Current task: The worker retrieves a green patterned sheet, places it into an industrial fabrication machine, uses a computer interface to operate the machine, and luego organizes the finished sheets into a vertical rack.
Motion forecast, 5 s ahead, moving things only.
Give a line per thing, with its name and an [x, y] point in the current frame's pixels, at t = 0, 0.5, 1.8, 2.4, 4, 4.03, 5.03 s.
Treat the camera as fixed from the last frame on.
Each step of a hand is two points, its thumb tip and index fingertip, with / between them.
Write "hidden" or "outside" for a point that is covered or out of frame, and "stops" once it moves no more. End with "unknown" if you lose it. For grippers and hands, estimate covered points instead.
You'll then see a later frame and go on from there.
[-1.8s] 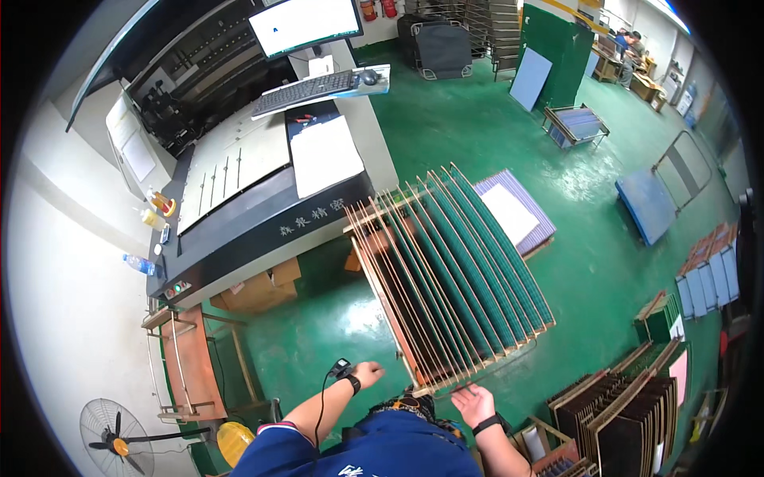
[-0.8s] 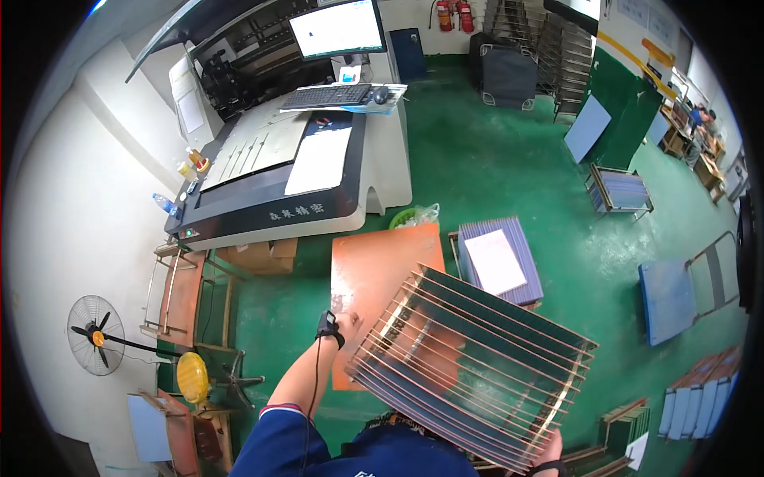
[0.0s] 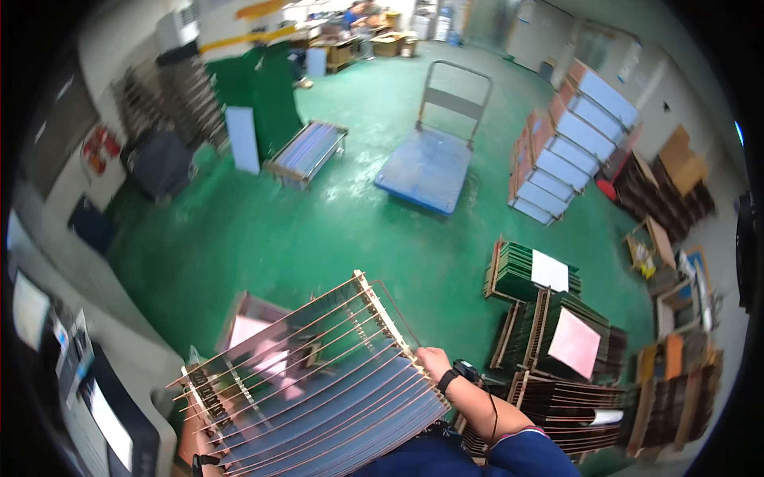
rack of green boards with blue backs: [313, 388] [399, 253] [444, 141] [433, 143] [443, 135] stops
left hand: [198, 417]/[210, 420] [280, 211]/[282, 224] [406, 113]/[404, 115] [368, 124]/[363, 132] [486, 197]/[481, 199] [485, 202]/[480, 204] [448, 194]/[440, 198]
right hand: [418, 352]/[414, 358] [514, 261]/[507, 268] [491, 167]/[484, 170] [481, 168]/[476, 170] [453, 291]/[451, 291] [453, 291]/[450, 291] [532, 290]/[529, 300]

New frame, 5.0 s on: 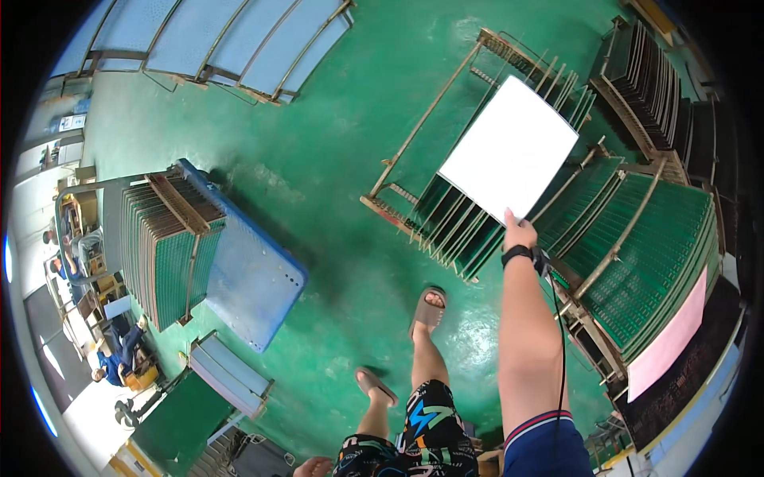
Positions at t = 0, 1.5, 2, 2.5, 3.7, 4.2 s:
white sleeved process sheet: [510, 149] outside outside [427, 415] [486, 171] [486, 171]
right hand: [509, 209]/[521, 218] outside outside [486, 470]/[486, 450] [519, 469]/[521, 463] [667, 421]/[674, 418]

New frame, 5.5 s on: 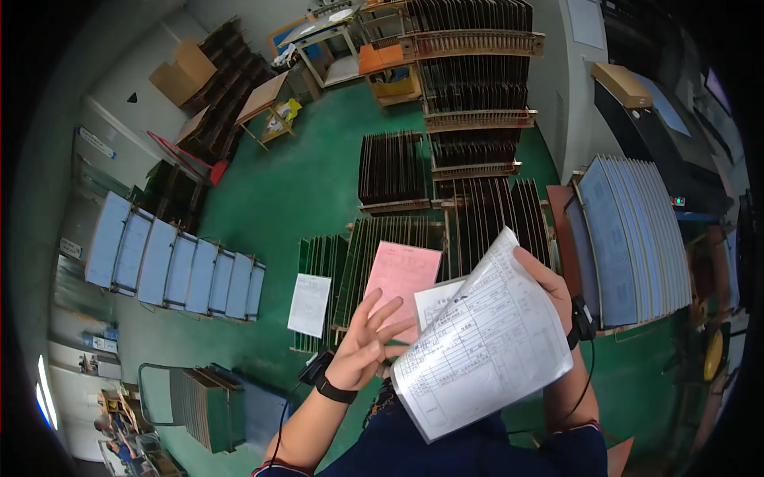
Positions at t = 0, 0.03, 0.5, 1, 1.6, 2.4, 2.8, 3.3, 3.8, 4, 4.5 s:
curled white sleeved document: [483, 340] [481, 341] [443, 305] [419, 336] [416, 342] [391, 341] [421, 307] [473, 275] [456, 283] stops
left hand: [377, 342]/[381, 291] [379, 337]/[380, 291] [399, 352]/[367, 299] [348, 318]/[359, 320] [356, 342]/[379, 330] [331, 331]/[353, 326] [350, 340]/[361, 351] [384, 411]/[383, 415] [364, 414]/[366, 415] [350, 439]/[354, 441] [327, 452]/[331, 454]
right hand: [518, 289]/[514, 254] [519, 289]/[515, 254] [523, 301]/[508, 268] [472, 337]/[466, 303] [470, 332]/[474, 290] [448, 342]/[439, 330] [475, 307]/[474, 299] [469, 348]/[462, 342] [439, 348]/[438, 350] [428, 353]/[428, 356] [387, 357]/[388, 353]

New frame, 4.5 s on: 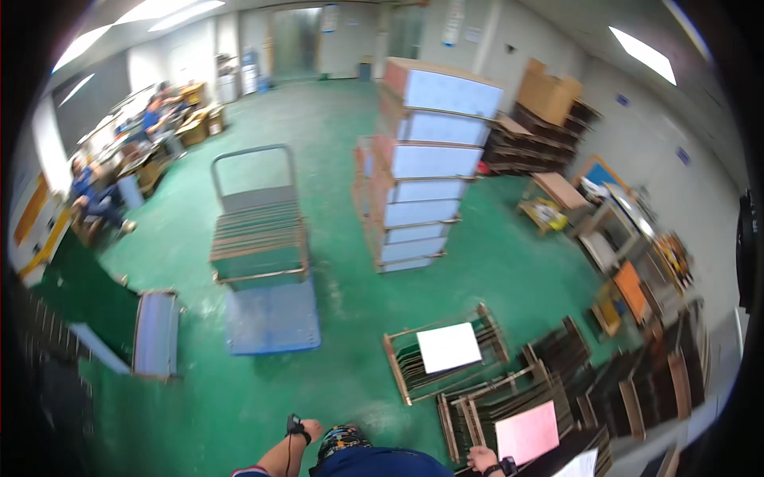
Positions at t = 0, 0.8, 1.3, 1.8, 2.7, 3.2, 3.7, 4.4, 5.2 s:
pink sleeved process sheet: [526, 432] [526, 432] [522, 434] [518, 420] [502, 432] [461, 420] outside hidden hidden
rack of green patterned boards: [516, 417] [516, 417] [516, 417] [516, 417] [508, 422] [478, 405] [378, 466] hidden hidden
left hand: [319, 433]/[314, 434] [334, 416]/[327, 417] [358, 425]/[352, 426] [448, 432]/[436, 440] [456, 419]/[460, 430] [411, 400]/[403, 400] outside unknown
right hand: [471, 454]/[470, 451] outside [494, 466]/[501, 460] [522, 436]/[526, 429] [557, 398]/[555, 406] [534, 396]/[527, 400] [495, 386]/[487, 385] outside unknown

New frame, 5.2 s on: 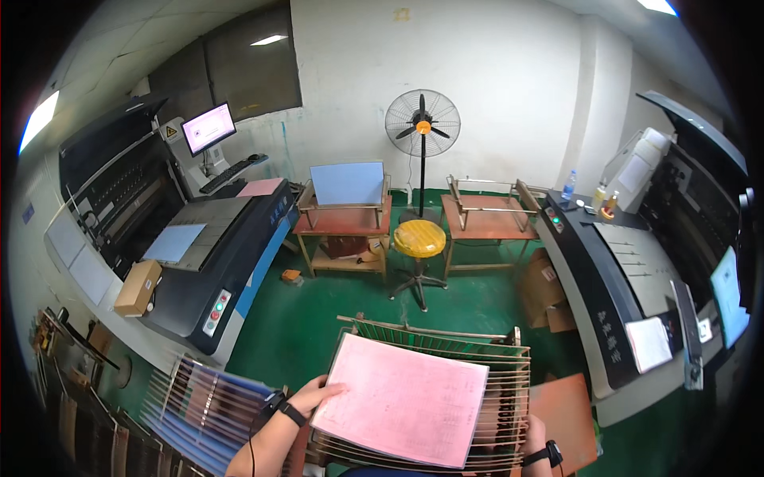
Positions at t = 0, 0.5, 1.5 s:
pink sleeved process sheet: [402, 398] [395, 279] [406, 240]
rack of green patterned boards: [424, 397] [411, 280] [408, 243]
left hand: [344, 386]/[343, 379] [350, 277]/[347, 279] [382, 243]/[374, 253]
right hand: [527, 416]/[524, 421] [491, 277]/[489, 279] [477, 224]/[474, 233]

